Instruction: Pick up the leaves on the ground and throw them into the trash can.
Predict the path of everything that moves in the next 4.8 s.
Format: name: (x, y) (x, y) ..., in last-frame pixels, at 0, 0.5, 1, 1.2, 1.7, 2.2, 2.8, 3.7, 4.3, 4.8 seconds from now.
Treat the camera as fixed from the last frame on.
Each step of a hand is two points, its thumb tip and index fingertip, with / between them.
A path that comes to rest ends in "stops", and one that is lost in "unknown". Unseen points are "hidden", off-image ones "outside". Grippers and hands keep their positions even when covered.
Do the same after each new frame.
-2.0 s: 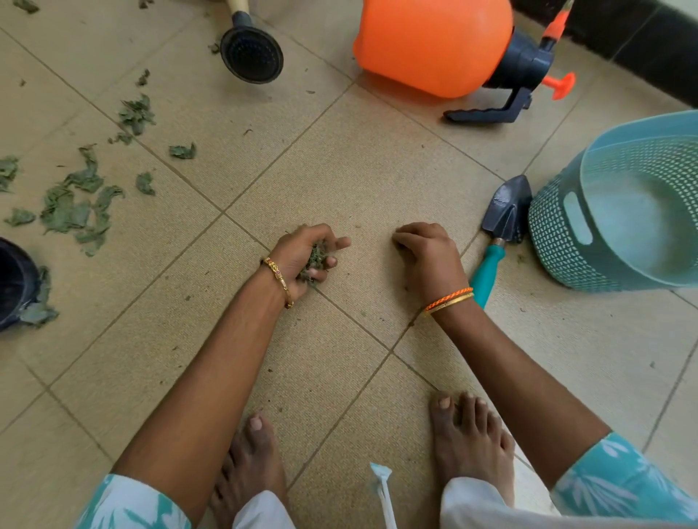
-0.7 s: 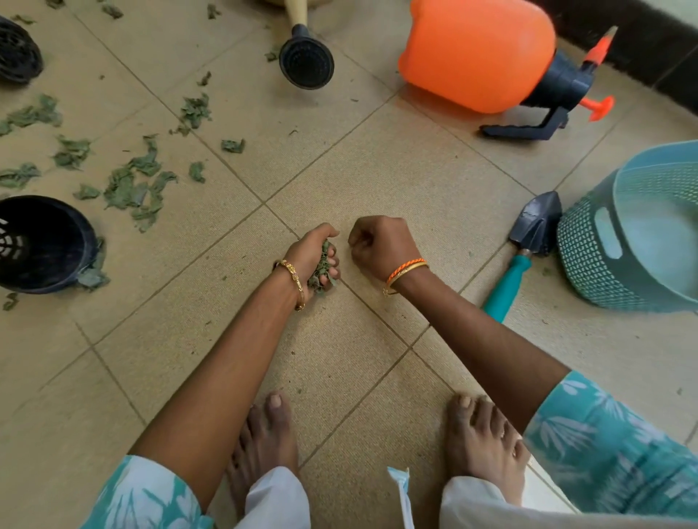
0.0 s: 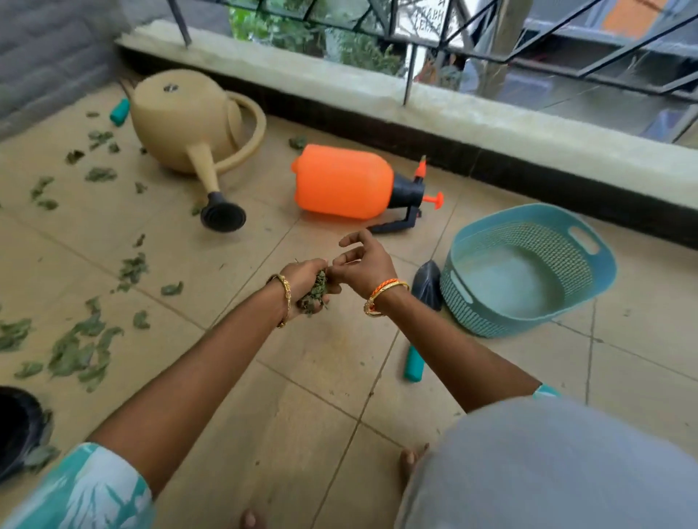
bunch of green leaves: (314, 291) (296, 209) (271, 197) (266, 193) (277, 194) (358, 208) (370, 223) (357, 241) (322, 229) (307, 213)
orange pump sprayer: (354, 185) (354, 185) (352, 173) (371, 158) (380, 139) (371, 151) (371, 151) (371, 151) (367, 159) (434, 183)
teal plastic basket: (523, 270) (523, 270) (523, 270) (523, 270) (523, 270) (553, 282) (535, 272) stops
left hand: (323, 261)/(334, 275) (301, 184)/(308, 192) (269, 179)/(276, 183) (265, 175)/(270, 178) (279, 177)/(283, 179) (367, 177)/(365, 194) (379, 204)/(375, 208) (384, 217)/(383, 240) (328, 222)/(330, 220) (314, 197)/(308, 200)
right hand: (329, 268)/(341, 244) (345, 185)/(357, 164) (342, 203)/(353, 143) (359, 192)/(387, 142) (359, 183)/(378, 156) (473, 250)/(503, 243) (490, 253)/(489, 243) (374, 229)/(372, 220) (301, 295)/(310, 287) (324, 329)/(325, 334)

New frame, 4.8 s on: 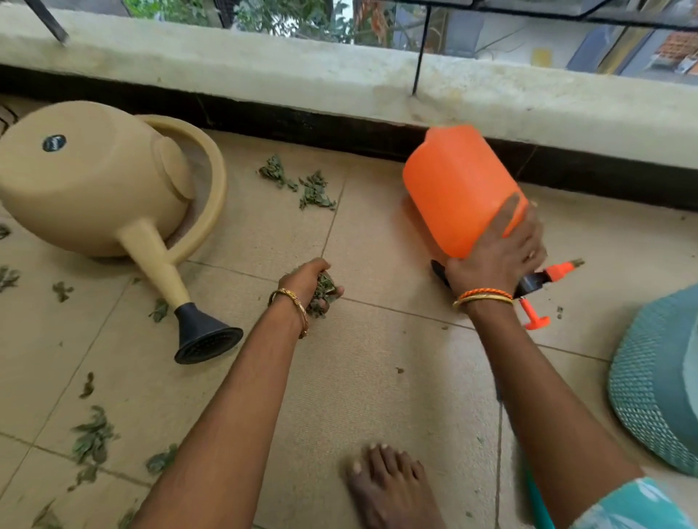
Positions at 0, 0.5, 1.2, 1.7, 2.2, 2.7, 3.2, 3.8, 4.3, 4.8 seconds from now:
bunch of green leaves: (323, 292) (271, 252) (298, 243) (276, 249) (292, 249) (271, 243) (259, 246) (239, 238) (204, 320) (46, 428)
left hand: (326, 266)/(320, 273) (274, 238)/(277, 238) (294, 231)/(306, 229) (269, 227)/(267, 233) (294, 204)/(292, 233) (267, 220)/(266, 229) (265, 227)/(259, 225) (238, 203)/(232, 215) (184, 289)/(188, 297) (61, 399)/(65, 408)
right hand: (380, 437)/(378, 433) (313, 214)/(304, 199) (306, 222)/(309, 209) (318, 189)/(314, 193) (294, 222)/(291, 193) (305, 188)/(294, 174) (289, 184)/(284, 183) (260, 270)/(260, 254) (204, 337)/(201, 321) (98, 371)/(78, 356)

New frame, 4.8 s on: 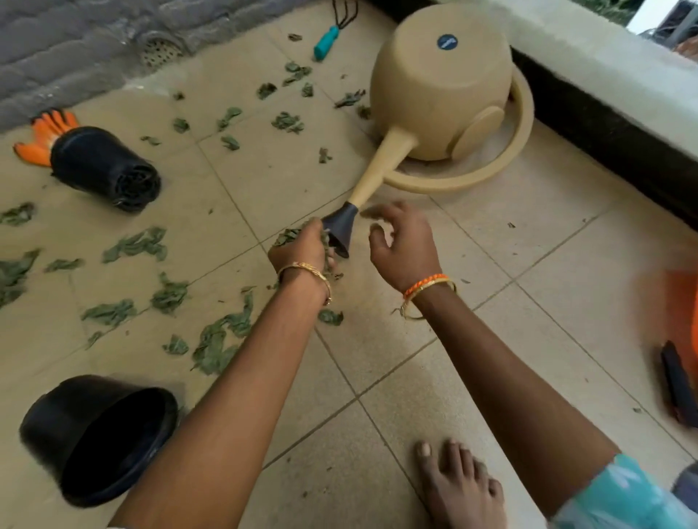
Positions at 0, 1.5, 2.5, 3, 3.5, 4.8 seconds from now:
bunch of green leaves: (305, 240) (306, 290) (253, 341) (259, 350) (289, 364) (285, 398)
left hand: (325, 228)/(320, 236) (310, 248)/(312, 271) (260, 296)/(259, 315) (259, 324)/(273, 323) (291, 333)/(298, 343) (286, 363)/(292, 374)
right hand: (364, 226)/(355, 207) (385, 219)/(378, 219) (279, 287)/(286, 239) (308, 272)/(297, 267) (299, 348)/(281, 322) (309, 365)/(284, 335)

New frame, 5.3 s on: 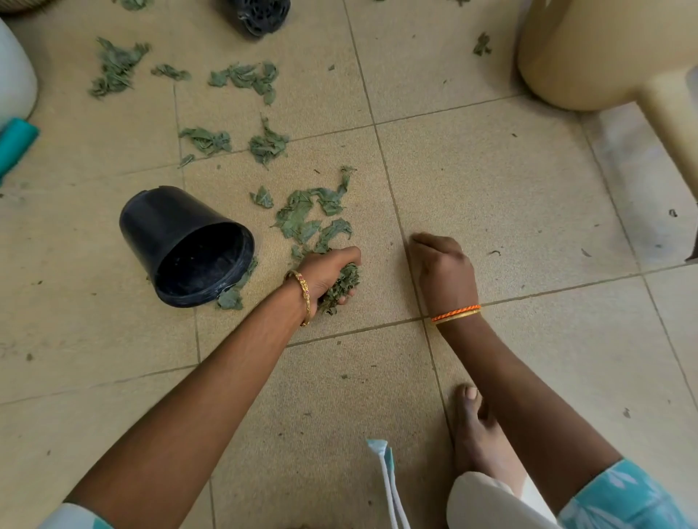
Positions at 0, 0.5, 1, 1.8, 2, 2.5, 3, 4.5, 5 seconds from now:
bunch of green leaves: (340, 287) (343, 283) (283, 281) (292, 291) (280, 317) (239, 391) (235, 386) (198, 400) (201, 392)
black plastic pot: (187, 247) (187, 247) (187, 247) (187, 247) (187, 247) (181, 247) (26, 344) stops
left hand: (362, 264)/(353, 271) (355, 258)/(359, 267) (298, 247)/(299, 254) (300, 244)/(310, 250) (283, 284)/(289, 287) (234, 360)/(239, 363) (228, 353)/(238, 355) (191, 364)/(197, 370) (190, 360)/(194, 362)
right hand: (420, 252)/(412, 252) (370, 260)/(379, 231) (327, 202)/(325, 176) (305, 265)/(292, 219) (312, 260)/(295, 246) (228, 303)/(236, 261) (242, 301)/(221, 295) (245, 297)/(226, 293) (194, 265)/(177, 260)

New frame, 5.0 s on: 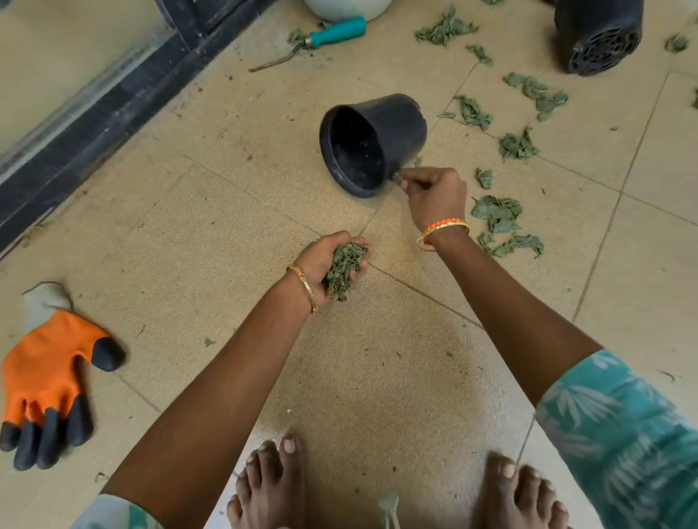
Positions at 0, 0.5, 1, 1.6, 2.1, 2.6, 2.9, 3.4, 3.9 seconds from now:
bunch of green leaves: (344, 268) (325, 234) (326, 218) (321, 226) (354, 246) (292, 246) (314, 249) (384, 238) (394, 233)
left hand: (355, 241)/(361, 243) (334, 204)/(347, 205) (328, 194)/(338, 202) (321, 204)/(331, 209) (379, 205)/(386, 223) (312, 213)/(317, 221) (330, 218)/(339, 230) (393, 209)/(397, 220) (404, 205)/(418, 216)
right hand: (413, 181)/(403, 169) (351, 175)/(345, 161) (366, 187)/(396, 156) (371, 186)/(355, 183) (372, 214)/(383, 186) (363, 266)/(349, 246) (346, 267)/(344, 256) (469, 190)/(470, 175) (480, 189)/(468, 182)

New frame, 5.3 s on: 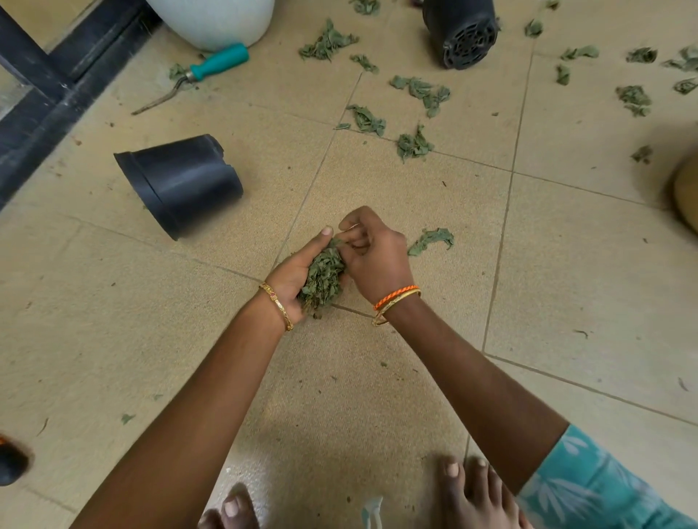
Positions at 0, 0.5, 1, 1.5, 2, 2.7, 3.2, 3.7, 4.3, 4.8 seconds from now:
bunch of green leaves: (323, 277) (312, 283) (307, 297) (290, 317) (282, 311) (326, 290) (328, 216) (334, 193) (320, 196) (309, 194)
left hand: (334, 231)/(356, 245) (324, 252)/(324, 250) (321, 270)/(331, 262) (304, 290)/(313, 285) (294, 284)/(301, 277) (340, 264)/(350, 259) (342, 190)/(346, 190) (346, 171)/(352, 168) (329, 169)/(334, 183) (315, 167)/(318, 178)
right hand: (343, 246)/(338, 230) (387, 257)/(414, 225) (393, 254)/(376, 247) (361, 277)/(336, 266) (367, 287)/(357, 282) (356, 265)/(355, 263) (395, 160)/(404, 134) (401, 157)/(389, 151) (362, 152)/(359, 118) (353, 129)/(345, 120)

